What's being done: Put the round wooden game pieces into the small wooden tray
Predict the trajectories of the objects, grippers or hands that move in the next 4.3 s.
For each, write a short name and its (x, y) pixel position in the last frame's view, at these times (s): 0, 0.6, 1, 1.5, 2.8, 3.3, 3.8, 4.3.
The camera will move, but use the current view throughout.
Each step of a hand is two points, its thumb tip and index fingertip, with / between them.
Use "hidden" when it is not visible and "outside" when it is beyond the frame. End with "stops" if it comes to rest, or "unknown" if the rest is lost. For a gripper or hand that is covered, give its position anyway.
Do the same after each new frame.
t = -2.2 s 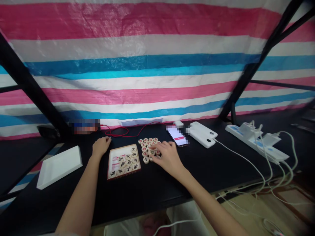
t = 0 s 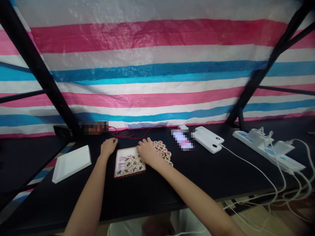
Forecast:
round wooden chess piece: (139, 151) (138, 149) (157, 162) (164, 167) hidden hidden hidden hidden
round wooden chess piece: hidden hidden hidden hidden (141, 160) (140, 159) (157, 161) (161, 168)
right hand: (140, 151)/(139, 151) (139, 151)/(139, 149) (160, 165)/(155, 160) (165, 170)/(162, 164) (141, 162)/(141, 159) (142, 159)/(141, 157) (157, 164)/(156, 159) (161, 168)/(157, 166)

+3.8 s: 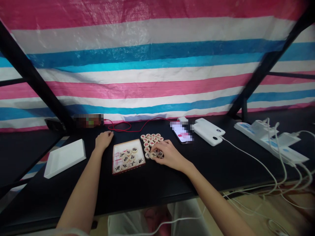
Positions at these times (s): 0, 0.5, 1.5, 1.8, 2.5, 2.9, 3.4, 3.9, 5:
round wooden chess piece: (153, 155) (158, 162) (158, 163) (157, 163) hidden hidden hidden hidden hidden
round wooden chess piece: hidden hidden (135, 151) (147, 152) (151, 161) stops
round wooden chess piece: hidden hidden hidden hidden hidden hidden (130, 152) (156, 173) (154, 169)
right hand: (154, 158)/(152, 153) (158, 161)/(154, 160) (136, 153)/(135, 151) (149, 156)/(146, 150) (154, 166)/(149, 160) (145, 157)/(142, 155) (132, 154)/(130, 152) (159, 176)/(155, 170) (159, 172)/(154, 170)

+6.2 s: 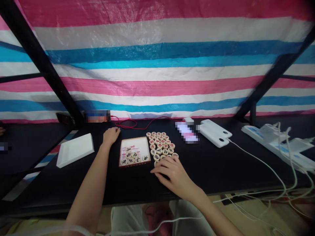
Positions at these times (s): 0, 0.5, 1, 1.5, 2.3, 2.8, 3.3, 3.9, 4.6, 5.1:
round wooden chess piece: hidden hidden (137, 153) (141, 153) (146, 150) (164, 170) (161, 172) (163, 165) hidden hidden
right hand: (157, 172)/(151, 172) (134, 158)/(133, 154) (142, 151)/(137, 151) (138, 152)/(139, 150) (145, 154)/(145, 149) (170, 170)/(167, 170) (165, 176)/(160, 175) (168, 168)/(163, 167) (138, 157)/(134, 157) (137, 158)/(137, 155)

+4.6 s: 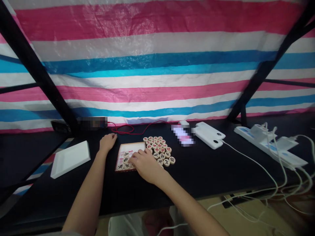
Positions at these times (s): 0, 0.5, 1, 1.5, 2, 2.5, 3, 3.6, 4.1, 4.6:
round wooden chess piece: (135, 163) (135, 162) (164, 167) (171, 167) stops
round wooden chess piece: (127, 166) (127, 166) (127, 166) (127, 166) (127, 166) (127, 166) (127, 165) (128, 167) (134, 161) (178, 167)
right hand: (135, 163)/(131, 163) (135, 164)/(134, 161) (166, 169)/(163, 163) (172, 170)/(171, 169) (173, 171)/(167, 169) (154, 169)/(149, 169) (130, 165)/(126, 163) (129, 172)/(126, 167) (133, 165)/(133, 160) (179, 169)/(177, 167)

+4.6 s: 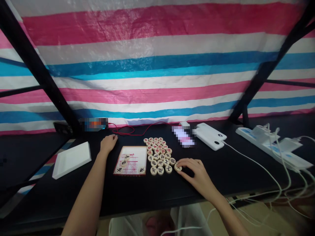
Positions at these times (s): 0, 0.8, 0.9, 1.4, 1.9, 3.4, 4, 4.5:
round wooden chess piece: (124, 163) (124, 163) (124, 163) (124, 163) (124, 163) (129, 161) (159, 184) (156, 179)
right hand: (179, 170)/(177, 168) (177, 171)/(176, 169) (177, 171)/(175, 169) (177, 171)/(174, 170) (153, 169)/(149, 168) (129, 165)/(126, 161) (161, 187)/(157, 185) (159, 183)/(154, 180)

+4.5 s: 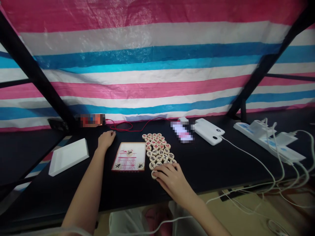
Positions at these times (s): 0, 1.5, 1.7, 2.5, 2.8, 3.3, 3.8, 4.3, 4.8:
round wooden chess piece: (141, 166) (140, 165) (140, 163) (150, 163) (167, 173) (163, 172) stops
round wooden chess piece: (118, 166) (118, 166) (118, 166) (118, 166) (118, 166) (118, 166) (118, 166) (118, 166) (117, 172)
right hand: (158, 178)/(153, 175) (138, 167)/(136, 164) (138, 165)/(136, 162) (150, 167)/(149, 161) (168, 176)/(165, 172) (165, 176)/(162, 174) (165, 176)/(160, 173) (129, 167)/(124, 165) (123, 172)/(120, 168)

